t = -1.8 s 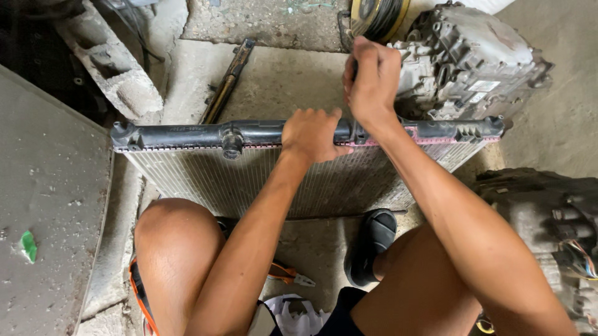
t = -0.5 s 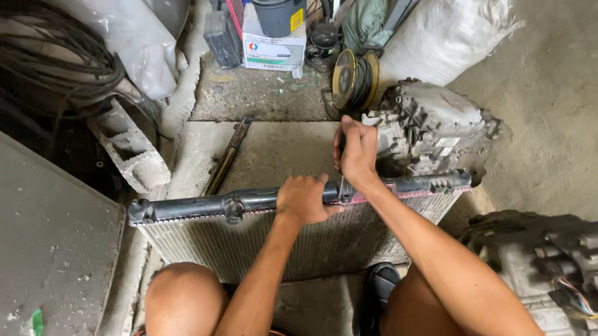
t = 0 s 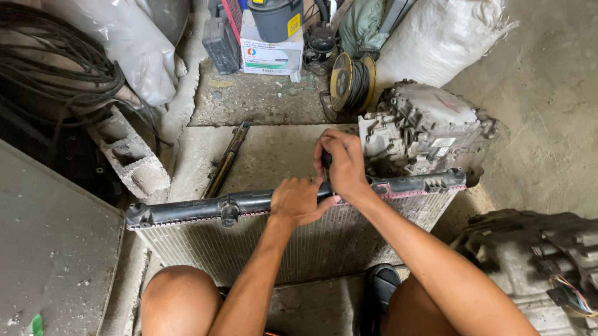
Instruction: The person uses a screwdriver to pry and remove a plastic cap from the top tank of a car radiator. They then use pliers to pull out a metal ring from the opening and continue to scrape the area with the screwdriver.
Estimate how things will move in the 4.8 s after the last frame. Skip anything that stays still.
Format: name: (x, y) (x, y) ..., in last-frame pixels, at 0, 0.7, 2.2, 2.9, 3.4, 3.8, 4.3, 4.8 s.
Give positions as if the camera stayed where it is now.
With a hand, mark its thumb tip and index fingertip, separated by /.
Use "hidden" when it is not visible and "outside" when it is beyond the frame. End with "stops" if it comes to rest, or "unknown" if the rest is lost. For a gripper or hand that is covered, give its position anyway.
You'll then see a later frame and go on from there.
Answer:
black-handled screwdriver: (327, 166) (330, 157) (334, 156) (330, 153) (332, 153) (334, 162) (337, 162) (339, 161)
left hand: (337, 201)/(318, 179) (334, 187)/(316, 186) (336, 190)/(319, 184) (334, 189)/(321, 181) (335, 189)/(320, 183) (337, 190)/(318, 187) stops
right hand: (328, 139)/(321, 157) (321, 114)/(319, 135) (324, 112)/(320, 126) (321, 107)/(320, 122) (323, 107)/(320, 119) (330, 115)/(325, 136) (336, 111)/(331, 135) (339, 105)/(334, 132)

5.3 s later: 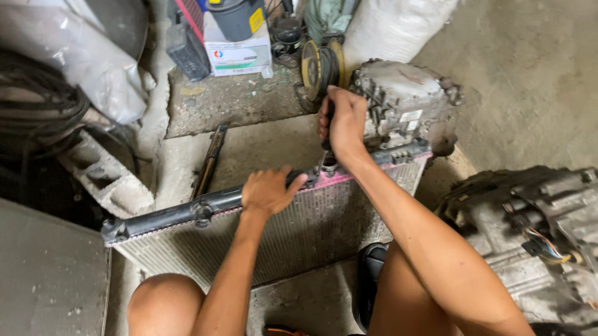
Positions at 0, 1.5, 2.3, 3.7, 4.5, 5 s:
car radiator with black top tank: (280, 224) (277, 212) (277, 212) (277, 214) (280, 221) (282, 217)
black-handled screwdriver: (326, 140) (319, 139) (320, 133) (319, 124) (311, 160) (338, 146)
left hand: (305, 177)/(287, 172) (299, 156)/(284, 153) (302, 155)/(286, 154) (301, 159)/(286, 154) (300, 161)/(283, 166) (286, 147)/(278, 162)
right hand: (334, 86)/(327, 112) (321, 111)/(316, 127) (325, 106)/(321, 128) (322, 86)/(319, 109) (307, 166)/(321, 176) (327, 156)/(333, 149)

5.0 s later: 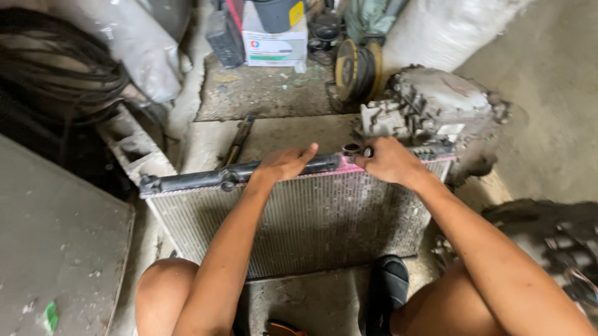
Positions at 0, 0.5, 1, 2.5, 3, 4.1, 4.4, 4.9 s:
car radiator with black top tank: (301, 217) (308, 212) (318, 213) (311, 211) (314, 212) (313, 206) (315, 206) (314, 212)
black-handled screwdriver: (369, 152) (348, 134) (352, 134) (358, 139) (371, 194) (357, 194) (345, 185) (335, 188)
left hand: (315, 146)/(304, 159) (271, 139)/(252, 149) (146, 162)/(138, 163) (187, 167)/(183, 166) (187, 166)/(180, 162) (189, 166)/(182, 166) (193, 161)/(185, 178) (241, 144)/(233, 148)
right hand: (356, 161)/(363, 154) (336, 142)/(359, 140) (342, 139)/(360, 139) (345, 142)/(353, 132) (326, 195)/(313, 155) (314, 201)/(305, 162) (320, 195)/(310, 159) (314, 192)/(313, 165)

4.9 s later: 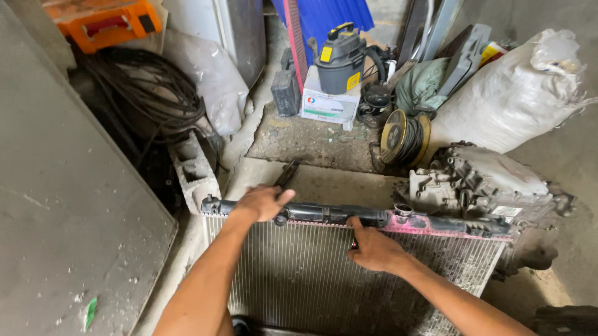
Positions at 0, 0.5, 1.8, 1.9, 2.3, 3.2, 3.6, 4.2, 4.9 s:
black-handled screwdriver: (374, 252) (377, 237) (347, 201) (346, 200) (345, 203) (347, 202) (345, 203) (349, 205) (343, 199)
left hand: (292, 191)/(281, 192) (328, 216)/(308, 208) (329, 228)/(303, 223) (329, 229)/(304, 220) (326, 230)/(305, 215) (327, 229)/(306, 214) (326, 229)/(306, 216) (326, 228)/(305, 216) (329, 232)/(308, 218)
right hand: (352, 252)/(354, 224) (362, 238)/(360, 234) (355, 150)/(349, 173) (355, 148)/(346, 172) (359, 150)/(346, 174) (349, 151)/(338, 172) (353, 156)/(350, 178) (352, 161)/(356, 182) (325, 172)/(331, 195)

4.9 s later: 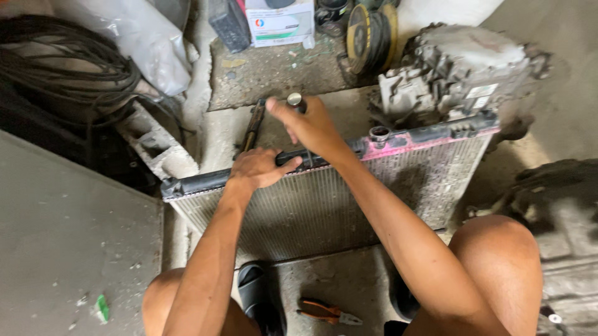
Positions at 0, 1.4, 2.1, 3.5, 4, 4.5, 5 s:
car radiator with black top tank: (329, 196) (339, 211) (314, 225) (311, 211) (296, 196) stops
black-handled screwdriver: (302, 126) (431, 155) (430, 163) (373, 155) (379, 167) (358, 180) (347, 185)
left hand: (303, 164)/(280, 155) (282, 207)/(292, 185) (263, 230)/(277, 198) (337, 190)/(329, 161) (334, 167)/(323, 135) (332, 163)/(319, 141) (335, 161)/(318, 137)
right hand: (273, 101)/(290, 125) (424, 168)/(434, 158) (423, 179)/(429, 164) (371, 132)/(370, 130) (383, 177)/(398, 158) (367, 204)/(377, 190) (368, 214)/(361, 201)

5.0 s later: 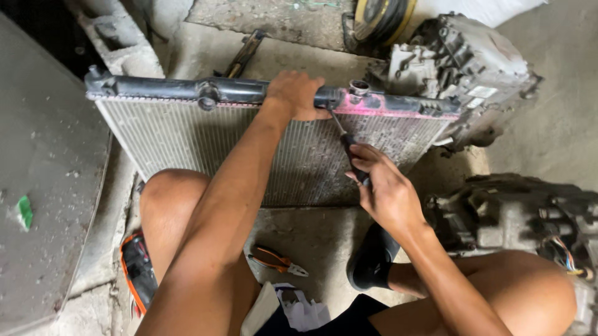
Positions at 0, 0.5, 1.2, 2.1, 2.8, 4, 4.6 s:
black-handled screwdriver: (349, 144) (356, 140) (358, 130) (357, 119) (386, 96) (360, 133) (372, 113)
left hand: (328, 119)/(316, 89) (327, 119)/(314, 93) (316, 120)/(313, 90) (317, 121)/(316, 87) (317, 125)/(316, 91) (316, 115)/(311, 84) (317, 118)/(315, 86)
right hand: (359, 178)/(359, 163) (362, 163)/(368, 149) (367, 147)/(375, 126) (368, 126)/(384, 110) (398, 90)/(408, 79) (364, 150)/(374, 143) (382, 120)/(391, 112)

